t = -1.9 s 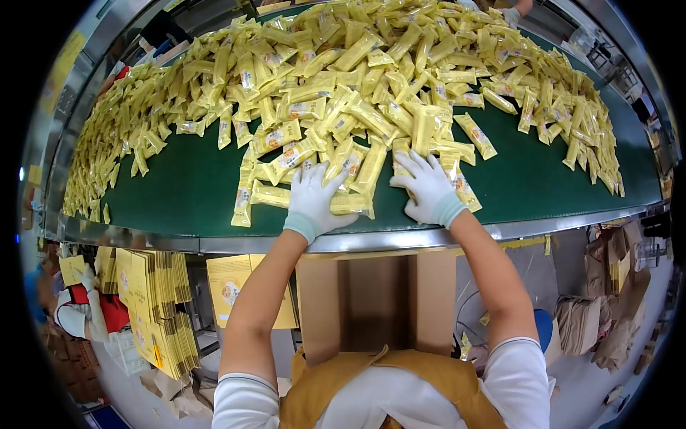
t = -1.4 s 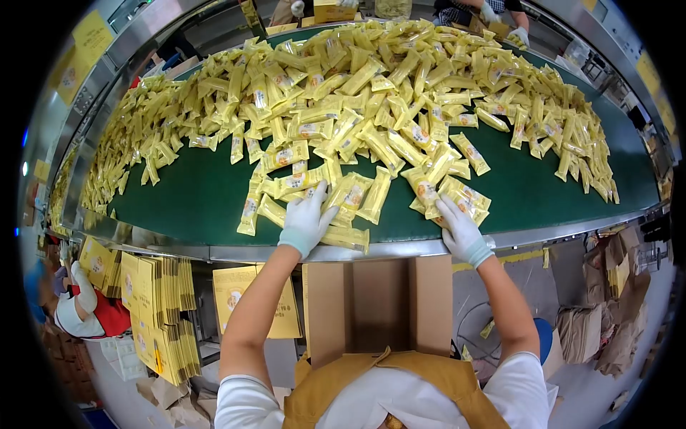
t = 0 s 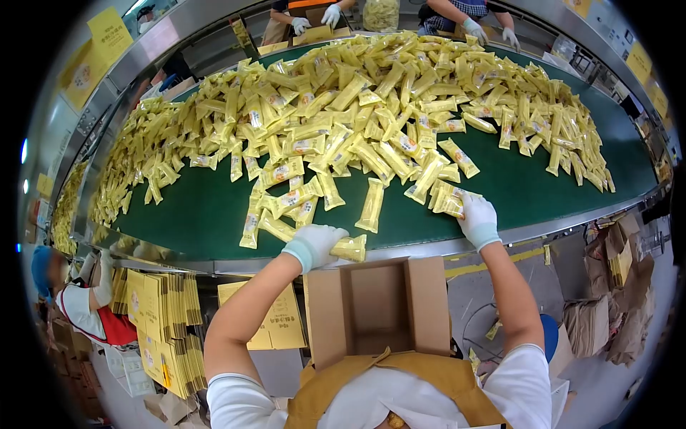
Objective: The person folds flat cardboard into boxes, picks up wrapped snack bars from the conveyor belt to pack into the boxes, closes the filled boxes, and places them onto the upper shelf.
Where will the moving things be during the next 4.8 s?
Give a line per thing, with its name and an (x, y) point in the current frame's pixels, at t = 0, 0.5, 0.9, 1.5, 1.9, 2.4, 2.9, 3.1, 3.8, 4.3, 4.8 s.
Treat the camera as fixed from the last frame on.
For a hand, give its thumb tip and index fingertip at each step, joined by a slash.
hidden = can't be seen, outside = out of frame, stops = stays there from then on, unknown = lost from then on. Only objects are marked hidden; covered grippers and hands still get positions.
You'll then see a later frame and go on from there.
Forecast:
bunch of yellow wrapped snack bars: (343, 246) (330, 231) (333, 226) (401, 216) (359, 224) (299, 209) (394, 316) (388, 301) (383, 283) (373, 287) (373, 287)
bunch of yellow wrapped snack bars: (450, 199) (431, 222) (445, 192) (439, 211) (434, 214) (400, 290) (369, 337) (368, 336) (369, 334) (379, 328) (379, 328)
left hand: (335, 256)/(343, 236) (334, 252)/(322, 210) (340, 247)/(329, 211) (399, 246)/(385, 207) (360, 250)/(350, 197) (321, 244)/(295, 192) (388, 335)/(393, 272) (380, 311)/(384, 270) (373, 316)/(391, 286) (306, 202)/(287, 188) (334, 249)/(324, 207)
right hand: (462, 216)/(462, 198) (431, 244)/(444, 205) (445, 224)/(462, 191) (443, 239)/(452, 210) (435, 239)/(446, 191) (418, 317)/(398, 256) (376, 341)/(363, 326) (374, 342)/(364, 328) (380, 339)/(372, 330) (409, 173)/(418, 144) (415, 227)/(433, 191)

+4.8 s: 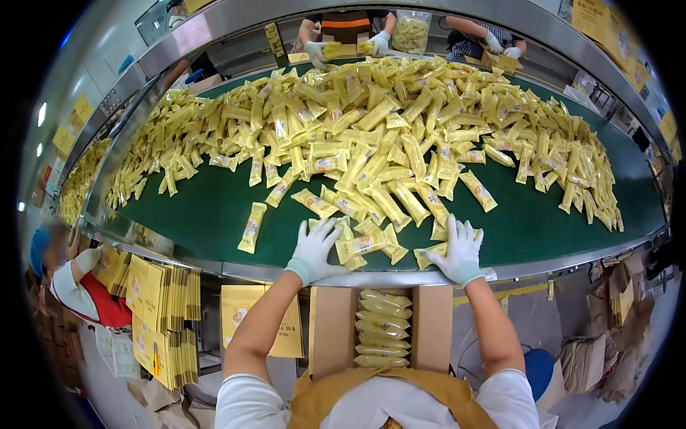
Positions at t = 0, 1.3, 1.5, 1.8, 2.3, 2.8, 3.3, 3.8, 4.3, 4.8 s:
bunch of yellow wrapped snack bars: (348, 245) (346, 256) (349, 242) (344, 247) (344, 250) (320, 195) (315, 232) (289, 235) (395, 332) (397, 317)
bunch of yellow wrapped snack bars: (437, 249) (370, 227) (388, 233) (419, 247) (435, 204) (433, 232) (444, 247) (390, 327) (367, 363) (368, 368)
left hand: (346, 267)/(341, 225) (335, 252)/(349, 243) (330, 246)/(337, 234) (345, 266)/(337, 227) (347, 266)/(327, 232) (330, 210)/(302, 197) (323, 256)/(295, 208) (309, 252)/(275, 212) (395, 335)/(396, 294) (385, 321)/(399, 291)
right hand: (428, 255)/(449, 220) (379, 248)/(382, 227) (405, 240)/(399, 226) (425, 264)/(427, 231) (420, 216)/(439, 199) (425, 251)/(442, 223) (443, 272)/(456, 226) (409, 327)/(396, 286) (372, 355)/(355, 334) (385, 375)/(368, 347)

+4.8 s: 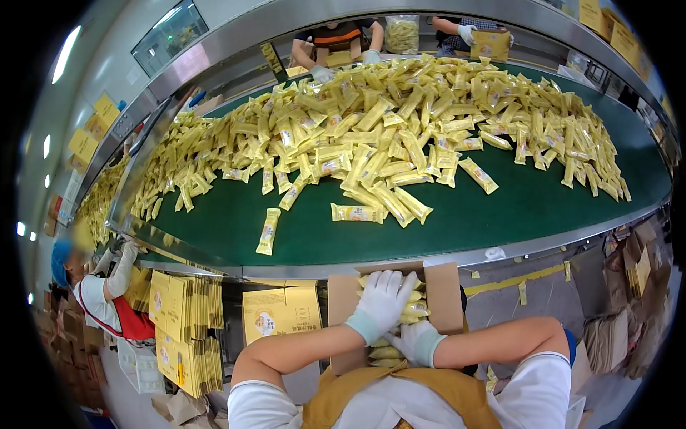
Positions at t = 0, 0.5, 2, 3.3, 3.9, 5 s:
bunch of yellow wrapped snack bars: (409, 298) (394, 288) stops
bunch of yellow wrapped snack bars: (386, 352) (397, 331) stops
bunch of yellow wrapped snack bars: hidden hidden (324, 213) (352, 233) (350, 239) (410, 309)
bunch of yellow wrapped snack bars: hidden hidden (447, 208) (429, 226) (441, 220) (398, 346)
left hand: (398, 304)/(408, 272) (335, 277)/(352, 267) (334, 223)/(321, 219) (354, 248)/(340, 222) (347, 252)/(339, 224) (402, 327)/(410, 294)
right hand: (403, 358)/(385, 332) (416, 265)/(404, 271) (455, 224)/(457, 203) (434, 248)/(443, 207) (443, 248)/(456, 193) (411, 361)/(412, 344)

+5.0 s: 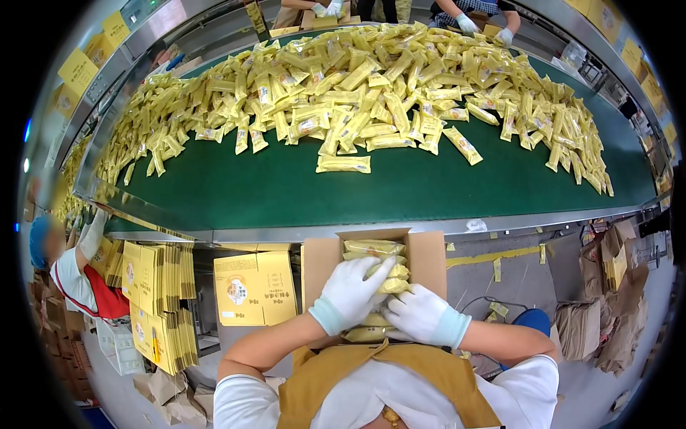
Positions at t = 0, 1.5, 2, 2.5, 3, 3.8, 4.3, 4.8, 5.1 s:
yellow cardboard box: (374, 287) (389, 228) outside outside hidden hidden hidden hidden hidden
yellow cardboard box: hidden (372, 283) (372, 283) (372, 283) (372, 283) (379, 284) (429, 287) (406, 308) (379, 282)
left hand: (382, 296)/(390, 260) (364, 265)/(352, 237) (277, 53)/(278, 31) outside (306, 247)/(309, 244) (285, 279)/(303, 261) (368, 368)/(385, 360) (348, 375)/(338, 359) (363, 326)/(351, 315)
right hand: (391, 333)/(392, 315) (448, 229)/(448, 226) (490, 37)/(469, 11) outside (435, 197)/(434, 188) (471, 251)/(483, 237) (502, 263)/(507, 241) (459, 301)/(463, 283) (399, 318)/(409, 295)

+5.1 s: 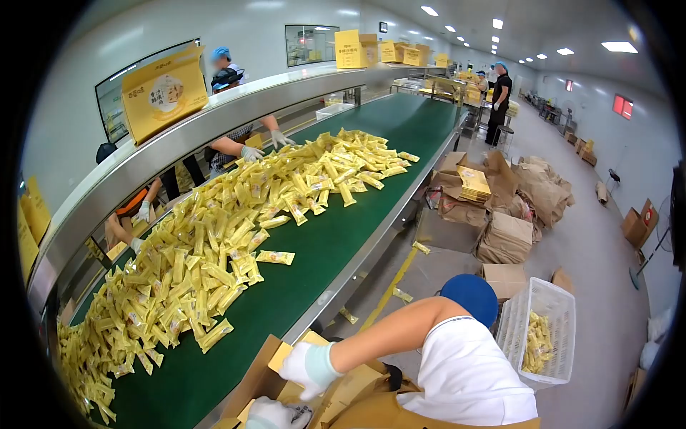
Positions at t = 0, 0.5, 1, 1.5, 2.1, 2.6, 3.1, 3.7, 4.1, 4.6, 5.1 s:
yellow cardboard box: (292, 386) (292, 386) (290, 389) (308, 375) (299, 391) stops
bunch of yellow wrapped snack bars: hidden hidden hidden hidden hidden hidden hidden hidden (193, 364) (193, 345) (209, 343)
left hand: (302, 416)/(290, 416) (275, 394)/(258, 378) (308, 410)/(270, 365) (270, 404)/(284, 391) (260, 402)/(267, 409) (253, 391)/(237, 383) (196, 314)/(178, 302) (227, 360)/(210, 347) (208, 372)/(201, 369) (204, 353)/(194, 351) (220, 347)/(206, 342)
right hand: (310, 393)/(303, 376) (304, 384)/(286, 334) (294, 352)/(285, 332) (313, 354)/(307, 315) (303, 380)/(288, 341) (284, 341)/(274, 328) (222, 287)/(227, 271) (253, 308)/(256, 290) (280, 296)/(271, 284) (278, 287)/(270, 272) (282, 293)/(283, 278)

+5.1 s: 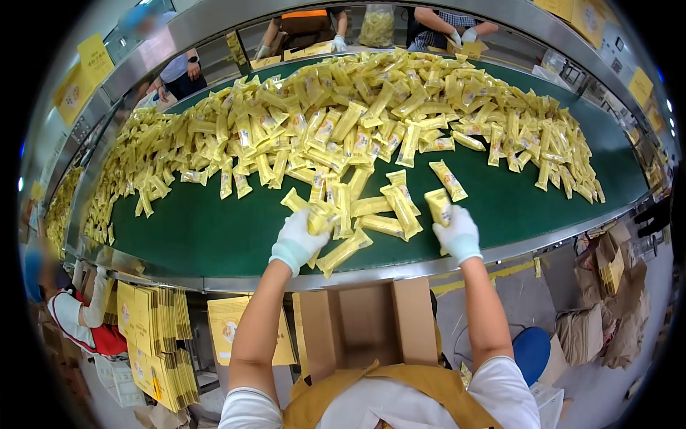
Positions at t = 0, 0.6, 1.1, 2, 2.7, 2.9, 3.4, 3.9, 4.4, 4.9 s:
bunch of yellow wrapped snack bars: (319, 220) (320, 244) (322, 257) (357, 214) (308, 246) (271, 240) (379, 332) (378, 312) (367, 302) (367, 302)
bunch of yellow wrapped snack bars: (439, 209) (449, 224) (442, 220) (420, 246) (449, 237) (383, 324) (360, 355) (358, 359) (370, 344) (370, 344)
left hand: (330, 234)/(317, 216) (325, 258)/(324, 231) (324, 282)/(310, 234) (366, 239)/(345, 201) (320, 266)/(289, 221) (284, 250)/(270, 226) (382, 356)/(383, 292) (372, 320)/(379, 289) (353, 319)/(363, 313) (345, 214)/(335, 188)
right hand: (438, 225)/(450, 212) (455, 236)/(464, 218) (435, 242)/(455, 216) (422, 269)/(429, 234) (433, 262)/(446, 211) (402, 346)/(377, 287) (364, 356)/(346, 334) (369, 357)/(360, 341) (389, 317)/(379, 308) (375, 219)/(379, 203)

